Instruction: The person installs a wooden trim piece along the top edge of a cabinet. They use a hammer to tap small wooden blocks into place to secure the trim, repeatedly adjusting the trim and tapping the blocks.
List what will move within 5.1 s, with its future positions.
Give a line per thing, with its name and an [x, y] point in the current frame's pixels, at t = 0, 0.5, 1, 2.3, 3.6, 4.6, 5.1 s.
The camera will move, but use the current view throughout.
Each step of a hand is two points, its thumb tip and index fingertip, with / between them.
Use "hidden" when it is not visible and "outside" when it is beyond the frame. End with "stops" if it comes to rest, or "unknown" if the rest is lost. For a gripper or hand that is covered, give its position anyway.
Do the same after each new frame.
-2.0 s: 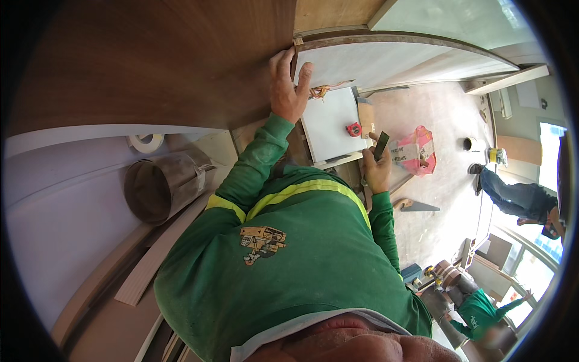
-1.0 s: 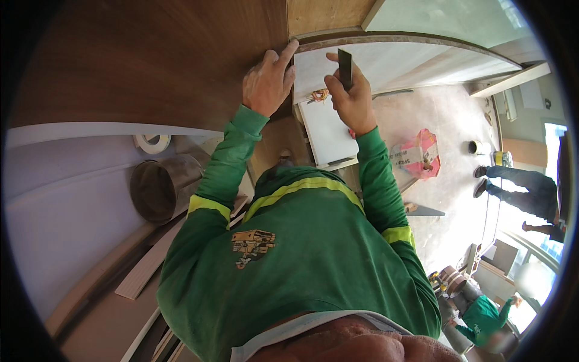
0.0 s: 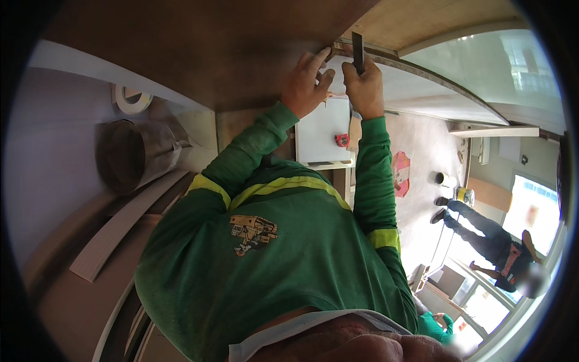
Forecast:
wood chisel with wooden handle: [359, 56] [357, 53] [354, 53] [371, 124] hidden hidden [315, 224]
left hand: [332, 74]/[329, 52] [333, 72]/[331, 50] [331, 71]/[333, 49] [322, 59]/[332, 40] [268, 55]/[267, 47] [336, 155]/[339, 151] [336, 208]/[342, 205]
right hand: [348, 66]/[347, 53] [350, 64]/[347, 54] [348, 65]/[346, 52] [361, 127]/[372, 110] [328, 222]/[328, 223] [301, 215]/[303, 214] [309, 223]/[313, 224]

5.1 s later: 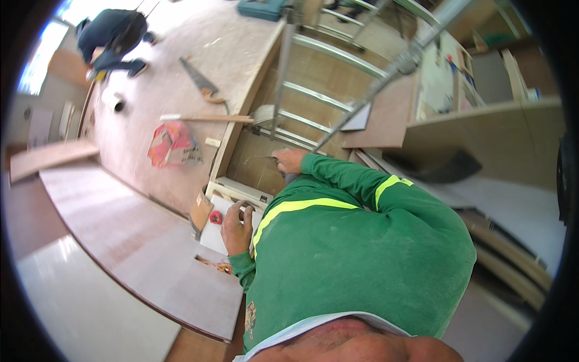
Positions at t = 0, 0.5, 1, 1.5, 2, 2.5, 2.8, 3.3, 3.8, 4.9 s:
wood chisel with wooden handle: [274, 159] [285, 202] [269, 208] [267, 182] [249, 161] [217, 152] [215, 157] [208, 155] [206, 164] [204, 157]
left hand: [251, 209]/[242, 203] [287, 199]/[293, 194] [252, 206]/[260, 205] [257, 173]/[261, 174] [244, 148]/[246, 152] [218, 155]/[212, 155] [216, 161]/[210, 159] [219, 157]/[215, 157] [212, 169]/[215, 170] [204, 159]/[209, 160]
right hand: [280, 166]/[276, 158] [294, 213]/[283, 200] [304, 206]/[300, 199] [353, 7]/outside [337, 45]/[340, 31] [326, 55]/[341, 58] [334, 61]/[355, 59] [340, 73]/[352, 64] [328, 59]/[344, 60] [234, 74]/[243, 74]

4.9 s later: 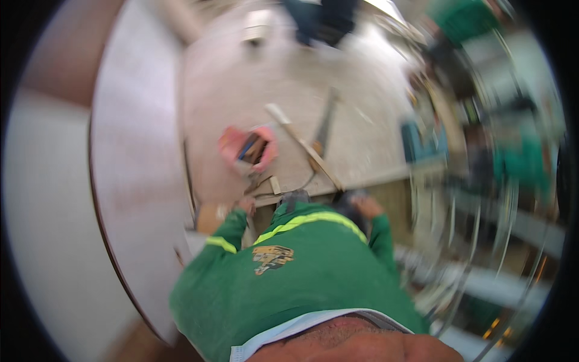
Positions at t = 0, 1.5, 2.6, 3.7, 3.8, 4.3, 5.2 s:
small light wooden block: [169, 352] [169, 352] [169, 352] [162, 346] [163, 346] [163, 344] [159, 340]
left hand: [255, 198]/[257, 204] [160, 343]/[166, 347] [167, 338]/[166, 342] [173, 346]/[169, 346] [173, 346]/[169, 347] [171, 345]/[167, 344] [165, 342]/[164, 340]
right hand: [351, 202]/[352, 204] [334, 164]/[333, 164] [187, 318]/[183, 309] [160, 345]/[157, 341] stops

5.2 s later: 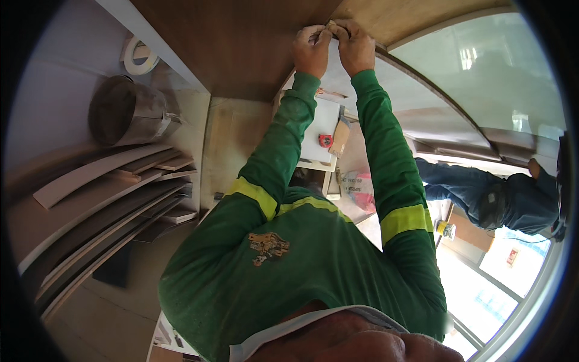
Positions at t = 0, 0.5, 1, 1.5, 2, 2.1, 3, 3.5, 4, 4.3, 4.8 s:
left hand: [327, 32]/[323, 28] [325, 38]/[313, 28] [336, 48]/[328, 38] [334, 47]/[333, 43] [331, 40]/[335, 43] [330, 40]/[335, 42] [329, 35]/[331, 39] [306, 44]/[309, 44] [230, 122]/[231, 121] [255, 113]/[256, 111] [336, 26]/[339, 7]
right hand: [334, 26]/[336, 24] [330, 22]/[335, 23] [337, 33]/[343, 33] [335, 30]/[337, 31] [339, 32]/[343, 34] [340, 32]/[343, 34] [339, 24]/[344, 25] [354, 83]/[361, 84] [269, 204]/[264, 207] [252, 212]/[246, 214] [326, 195]/[318, 193]

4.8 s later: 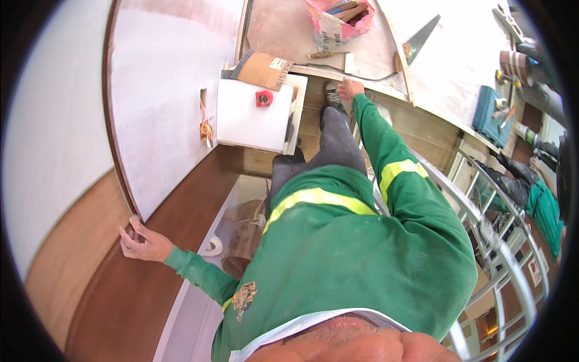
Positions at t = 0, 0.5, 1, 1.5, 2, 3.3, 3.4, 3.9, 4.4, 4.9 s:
wood chisel with wooden handle: [324, 55] [330, 57] [344, 68] [174, 166] [120, 190] [113, 179] [112, 178] [116, 173] stops
small light wooden block: [130, 230] [141, 241] [151, 250] hidden hidden hidden hidden hidden hidden hidden
left hand: [133, 221]/[120, 225] [136, 227]/[133, 232] [147, 260]/[144, 258] [160, 212]/[156, 209] [155, 197]/[151, 197] [129, 209]/[133, 179] [129, 211]/[134, 180] [129, 210]/[135, 195] [128, 203]/[131, 193] [129, 203]/[134, 199]
right hand: [344, 77]/[342, 83] [338, 49]/[333, 54] [351, 55]/[349, 59] [188, 145]/[187, 137] [123, 191]/[122, 194] [124, 187]/[125, 192] [125, 186]/[125, 191] [128, 182]/[125, 189] stops

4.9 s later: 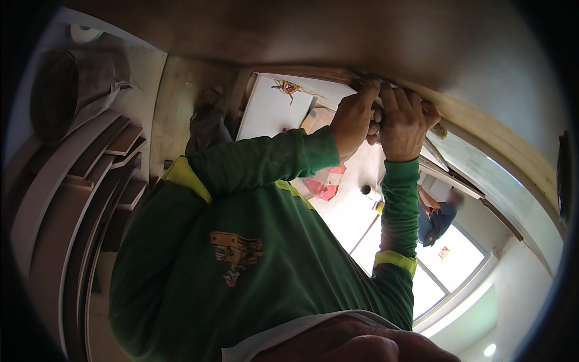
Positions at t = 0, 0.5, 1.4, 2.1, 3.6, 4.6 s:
wood chisel with wooden handle: [400, 105] [401, 107] [410, 106] [412, 106] [408, 105] [412, 108]
left hand: [375, 81]/[377, 109] [367, 79]/[372, 103] [381, 88]/[386, 107] [378, 86]/[384, 101] [364, 79]/[371, 96] [379, 86]/[384, 104]
right hand: [382, 104]/[382, 85] [377, 100]/[378, 84] [385, 106]/[388, 91] [386, 104]/[385, 92] [368, 102]/[368, 80] [383, 104]/[385, 90]

